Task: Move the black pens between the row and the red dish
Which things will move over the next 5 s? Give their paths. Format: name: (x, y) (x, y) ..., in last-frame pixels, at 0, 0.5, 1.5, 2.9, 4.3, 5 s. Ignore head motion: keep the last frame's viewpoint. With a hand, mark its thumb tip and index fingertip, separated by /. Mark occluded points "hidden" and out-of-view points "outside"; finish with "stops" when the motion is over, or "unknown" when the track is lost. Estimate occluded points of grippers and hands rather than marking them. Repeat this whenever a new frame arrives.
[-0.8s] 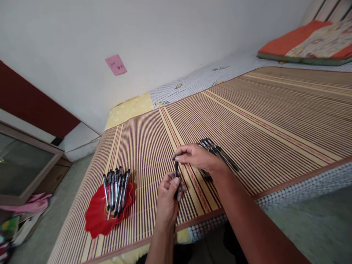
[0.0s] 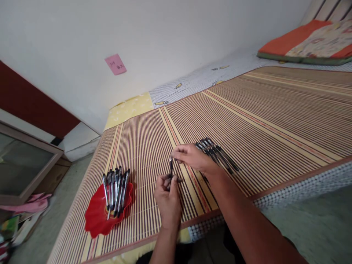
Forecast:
black pen: (171, 173) (168, 174) (173, 178) (170, 181) (102, 196) hidden
clear and black pen cap: hidden hidden (177, 153) (167, 162) hidden hidden
left hand: (175, 176)/(172, 179) (170, 173)/(167, 169) (173, 173)/(174, 175) (173, 176)/(168, 175) (108, 192)/(107, 191) (192, 164)/(187, 170)
right hand: (173, 153)/(174, 156) (187, 155)/(183, 158) (179, 158)/(175, 154) (169, 168)/(171, 165) (179, 144)/(180, 146) (228, 114)/(226, 118)

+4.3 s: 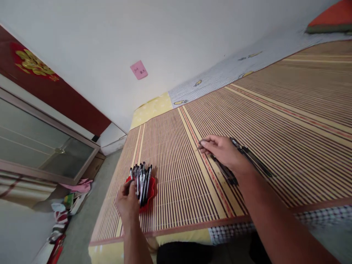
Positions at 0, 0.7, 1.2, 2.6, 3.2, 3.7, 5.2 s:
black pen: hidden hidden (210, 166) (209, 160) (203, 160) (194, 164) (190, 161)
left hand: (135, 182)/(133, 182) (212, 164)/(207, 169) (217, 170)/(212, 161) (215, 161)/(209, 158) (211, 162)/(203, 160) (198, 163)/(197, 163) (200, 163)/(197, 167)
right hand: (198, 142)/(199, 144) (257, 111)/(254, 115) (271, 105)/(265, 112) (274, 105)/(270, 110) (272, 106)/(266, 112) (270, 107)/(265, 112) (224, 125)/(220, 127)

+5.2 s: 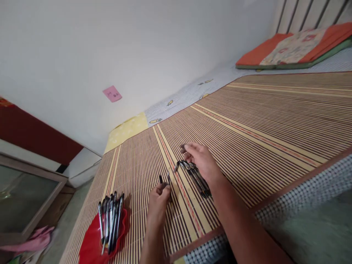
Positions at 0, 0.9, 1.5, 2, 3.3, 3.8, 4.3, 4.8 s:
black pen: (162, 184) (154, 189) (161, 192) (161, 191) (155, 196) (158, 196) stops
thin pen refill: (169, 180) (162, 183) (169, 163) (168, 165) hidden hidden hidden hidden
left hand: (171, 185)/(170, 188) (150, 187)/(162, 183) (161, 189)/(166, 190) (162, 190)/(167, 190) (153, 193)/(160, 191) (158, 192)/(162, 192) stops
right hand: (183, 146)/(182, 148) (158, 172)/(162, 171) (174, 150)/(178, 149) (171, 150)/(175, 149) (154, 185)/(151, 183) (154, 183)/(153, 182) (155, 181)/(154, 180) (154, 180)/(157, 179)

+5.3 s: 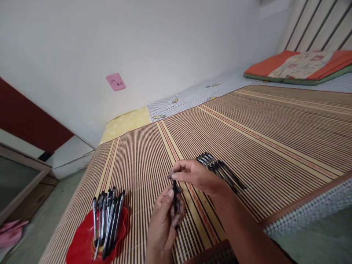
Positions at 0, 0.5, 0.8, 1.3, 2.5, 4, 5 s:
black pen: (175, 195) (175, 194) (175, 195) (175, 194) (151, 196) (160, 199) (171, 192)
clear and black pen cap: hidden hidden hidden hidden hidden (175, 179) (174, 164)
left hand: (174, 189)/(177, 192) (174, 189)/(177, 193) (174, 188)/(177, 192) (176, 188)/(176, 188) (154, 186)/(151, 185) (164, 190)/(157, 189) (173, 189)/(170, 187)
right hand: (172, 177)/(171, 177) (172, 174)/(172, 176) (172, 176)/(172, 177) (171, 176)/(174, 178) (174, 177)/(175, 173) (181, 181)/(178, 180) (173, 169)/(172, 163)

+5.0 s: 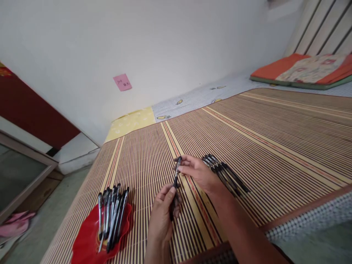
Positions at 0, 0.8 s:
clear and black pen cap: (179, 164) (171, 175)

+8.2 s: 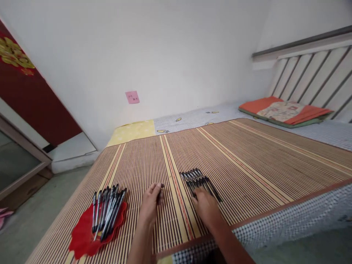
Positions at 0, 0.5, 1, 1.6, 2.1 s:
black pen: (194, 195) (182, 202) (187, 198) (180, 197) (177, 197)
left hand: (162, 183)/(163, 188) (171, 194)/(169, 200) (183, 205)/(186, 194) (182, 202)/(181, 192) (179, 203)/(177, 194)
right hand: (195, 197)/(194, 195) (191, 200)/(188, 200) (197, 197)/(192, 195) (197, 198)/(193, 195) (192, 199)/(188, 199)

